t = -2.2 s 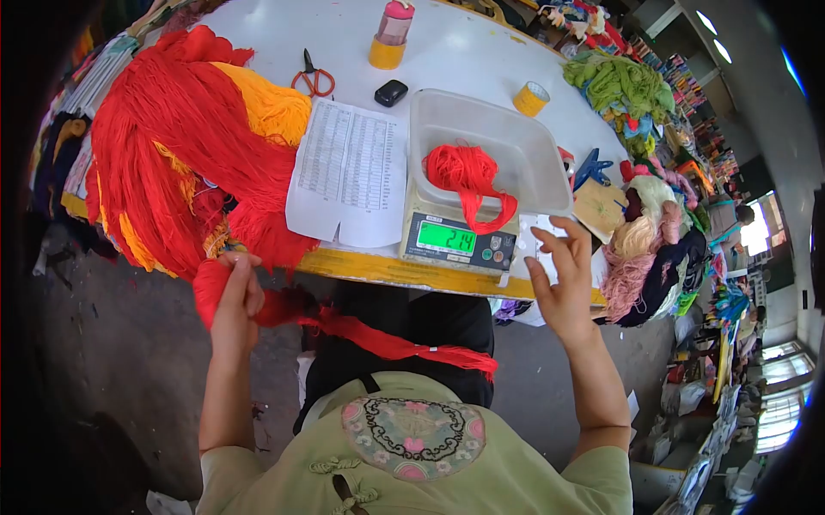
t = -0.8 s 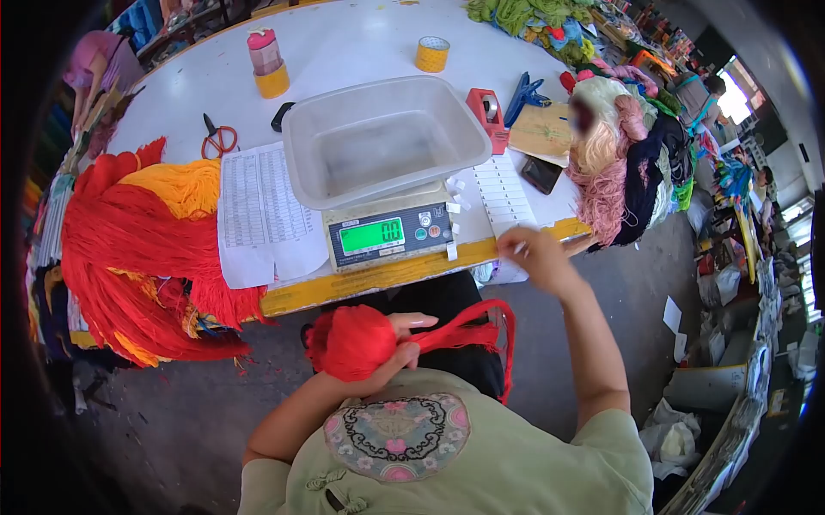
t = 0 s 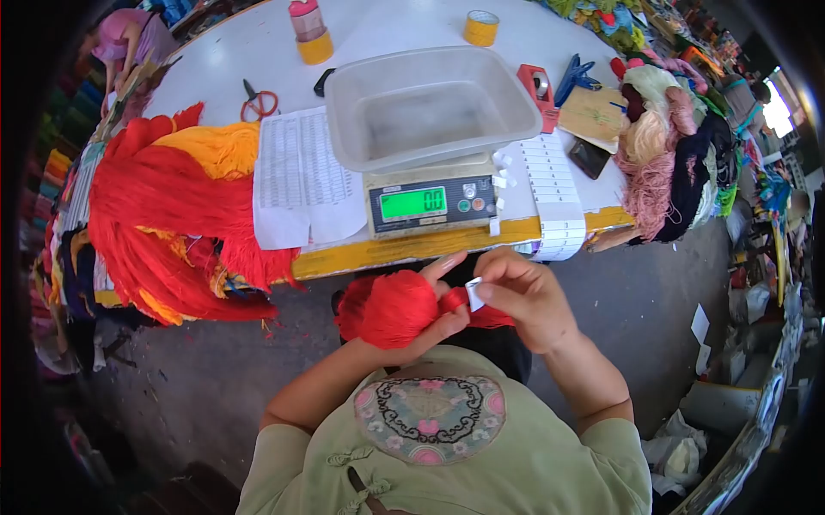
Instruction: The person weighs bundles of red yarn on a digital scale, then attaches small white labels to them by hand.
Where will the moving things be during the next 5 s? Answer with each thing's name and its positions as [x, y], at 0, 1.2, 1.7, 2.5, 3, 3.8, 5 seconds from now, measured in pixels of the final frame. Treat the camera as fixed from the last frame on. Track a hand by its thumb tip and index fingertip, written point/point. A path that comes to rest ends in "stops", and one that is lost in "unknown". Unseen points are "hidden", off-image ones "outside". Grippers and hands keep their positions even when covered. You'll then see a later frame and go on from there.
large red yarn hank: [393, 309] [357, 300] [246, 311] [200, 328] [246, 300] [258, 294] [137, 371]
small red yarn bundle: [480, 313] [460, 304] [407, 321] hidden hidden hidden hidden
small white label: [474, 295] [428, 295] [350, 328] hidden hidden hidden hidden
left hand: [457, 315]/[458, 255] [420, 296]/[421, 296] [272, 316]/[289, 314] [229, 418]/[232, 266] [299, 309]/[279, 246] [290, 314]/[299, 247] [109, 346]/[110, 341]
right hand: [480, 290]/[484, 284] [436, 309]/[432, 273] [546, 302]/[550, 314] [269, 339]/[262, 320] [304, 302]/[307, 285] [315, 285]/[313, 290] [590, 301]/[587, 302]

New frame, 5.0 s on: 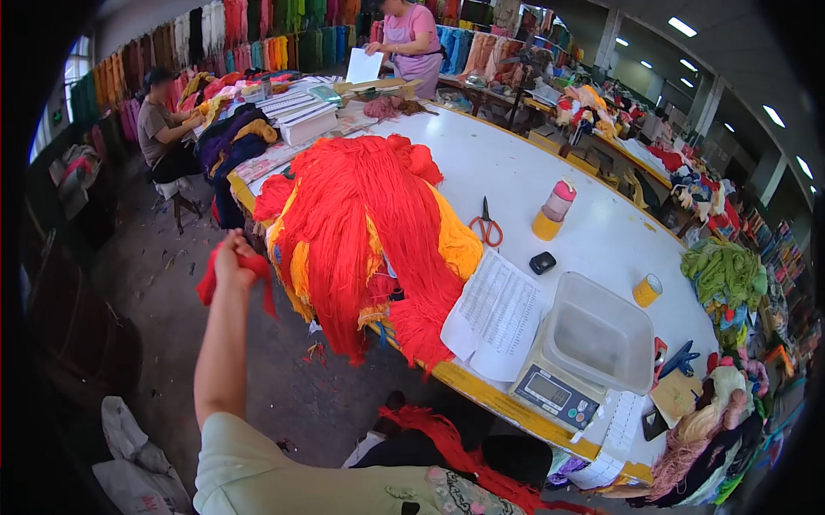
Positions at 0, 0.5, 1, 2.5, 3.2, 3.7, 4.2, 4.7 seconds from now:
large red yarn hank: [229, 270] [396, 324] [394, 323] [400, 320] [403, 317] [401, 317] [413, 355] [509, 443]
small red yarn bundle: hidden [661, 442] [693, 252] [588, 334] [588, 334] [589, 331] [695, 461] [558, 462]
left hand: [232, 228]/[237, 227] [437, 308]/[441, 314] [438, 308]/[439, 316] [436, 305]/[438, 315] [434, 308]/[437, 317] [434, 306]/[437, 318] [426, 362]/[452, 366] [541, 459]/[543, 470]

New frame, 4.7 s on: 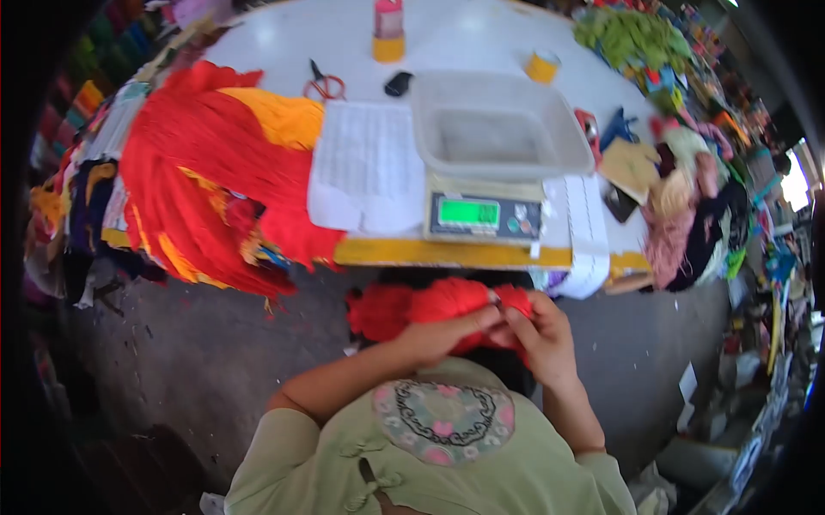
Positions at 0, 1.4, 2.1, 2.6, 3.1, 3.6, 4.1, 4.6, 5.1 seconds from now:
large red yarn hank: [445, 303] [444, 295] [251, 305] [430, 321] [421, 322] [438, 320] [428, 314] stops
small red yarn bundle: [512, 306] [512, 304] [532, 340] [501, 351] [516, 357] [537, 327] [524, 331] [509, 340] [502, 345]
small white label: hidden hidden hidden hidden hidden [584, 240] [597, 270] [482, 299] [485, 324]
left hand: [494, 306]/[507, 316] [478, 283]/[490, 297] [234, 285]/[242, 280] [490, 344]/[508, 319] [480, 338]/[498, 308] [482, 338]/[498, 315] [479, 325]/[486, 293] [486, 323]/[491, 269] [485, 321]/[475, 320]
right hand: [512, 310]/[503, 306] [524, 291]/[512, 285] [586, 325]/[583, 323] [498, 337]/[498, 340] [589, 242]/[589, 221] [589, 248]/[593, 237] [580, 262]/[587, 260] [480, 307]/[479, 297] [487, 325]/[488, 305]

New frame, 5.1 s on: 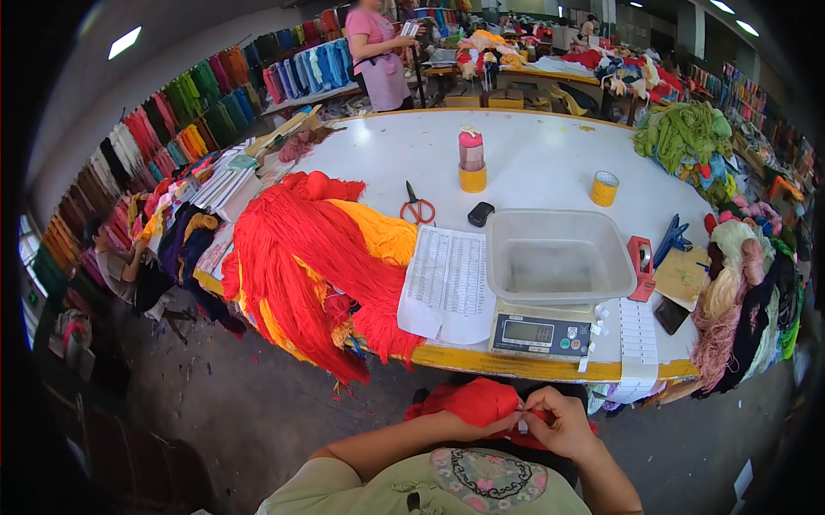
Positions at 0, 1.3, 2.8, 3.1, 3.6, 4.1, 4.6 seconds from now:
large red yarn hank: [480, 402] [344, 359] [449, 357] [435, 375] [287, 338] [327, 334] [385, 327]
small red yarn bundle: [531, 435] [489, 411] hidden hidden hidden hidden hidden
small red yarn bundle: hidden hidden [498, 352] [500, 386] [546, 433] [577, 451] [650, 421]
left hand: [522, 416]/[515, 416] [341, 338]/[351, 344] [480, 372]/[492, 342] [447, 394]/[458, 388] [204, 278]/[210, 272] [245, 284]/[253, 274] [412, 309]/[417, 303]
right hand: [524, 420]/[527, 404] [622, 440]/[622, 446] [507, 360]/[505, 359] [533, 382]/[528, 394] [671, 432]/[670, 438] [646, 442]/[642, 453] [720, 408]/[700, 405]

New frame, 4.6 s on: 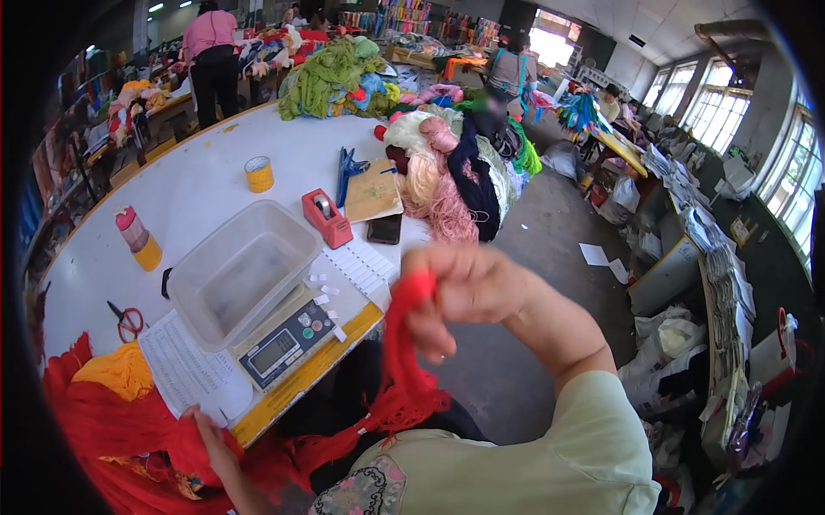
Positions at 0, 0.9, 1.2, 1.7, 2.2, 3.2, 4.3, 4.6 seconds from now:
large red yarn hank: [193, 451] [202, 452] [201, 453] [202, 453] [199, 453] [198, 456] [318, 429] [312, 429]
small red yarn bundle: [407, 348] [205, 308] [212, 306] [212, 306] [212, 306] [255, 285] [396, 403] [390, 407]
left hand: [191, 418]/[189, 409] [201, 414]/[204, 412] [201, 414]/[203, 411] [203, 412]/[205, 410] [201, 413]/[205, 411] [197, 427]/[195, 421] [358, 408]/[349, 379] [348, 408]/[340, 381]
right hand: [455, 291]/[429, 305] [232, 308]/[233, 295] [293, 364]/[264, 345] [326, 359]/[305, 349] [326, 354]/[306, 347] [393, 234]/[384, 234] [400, 282]/[392, 273] [400, 282]/[400, 276]

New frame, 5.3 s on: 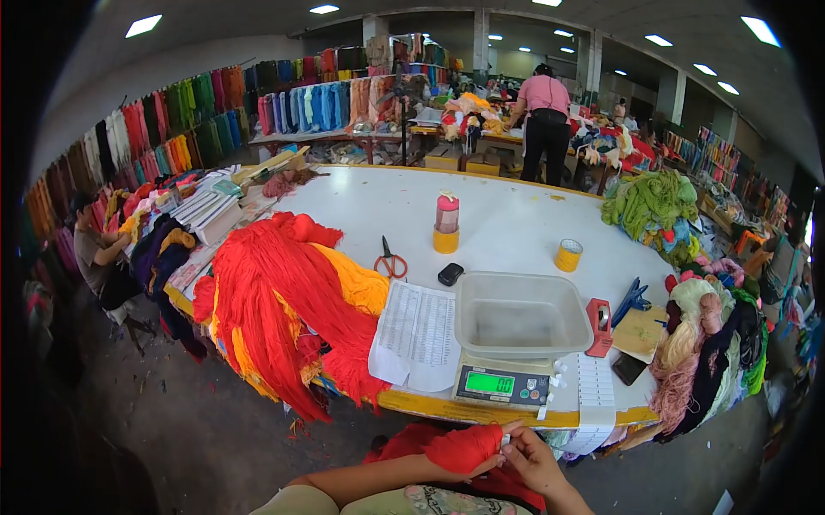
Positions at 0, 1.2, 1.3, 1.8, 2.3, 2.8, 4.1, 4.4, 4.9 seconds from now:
large red yarn hank: [462, 448] [465, 432] [467, 431] [452, 425] [435, 418] [414, 408] [422, 400] [390, 416] [207, 355]
small red yarn bundle: [513, 479] [503, 457] [507, 456] [524, 487] [520, 486] hidden hidden hidden hidden
small red yarn bundle: hidden hidden hidden hidden hidden hidden [474, 393] [465, 434] [472, 475]
small white label: [505, 442] [493, 434] [497, 436] [508, 484] [491, 481] hidden hidden hidden hidden
left hand: [504, 455]/[517, 427] [498, 443]/[498, 446] [501, 443]/[501, 443] [414, 432]/[429, 429] [345, 379]/[360, 369] [448, 411]/[452, 389] [452, 412]/[464, 403] [409, 423]/[408, 435] [173, 311]/[179, 311]
right hand: [505, 445]/[504, 436] [512, 450]/[522, 426] [514, 452]/[523, 427] [568, 481]/[565, 490] [557, 481]/[563, 468] [448, 429]/[457, 420] [482, 406]/[479, 406] [495, 436]/[490, 441] [644, 470]/[641, 479]

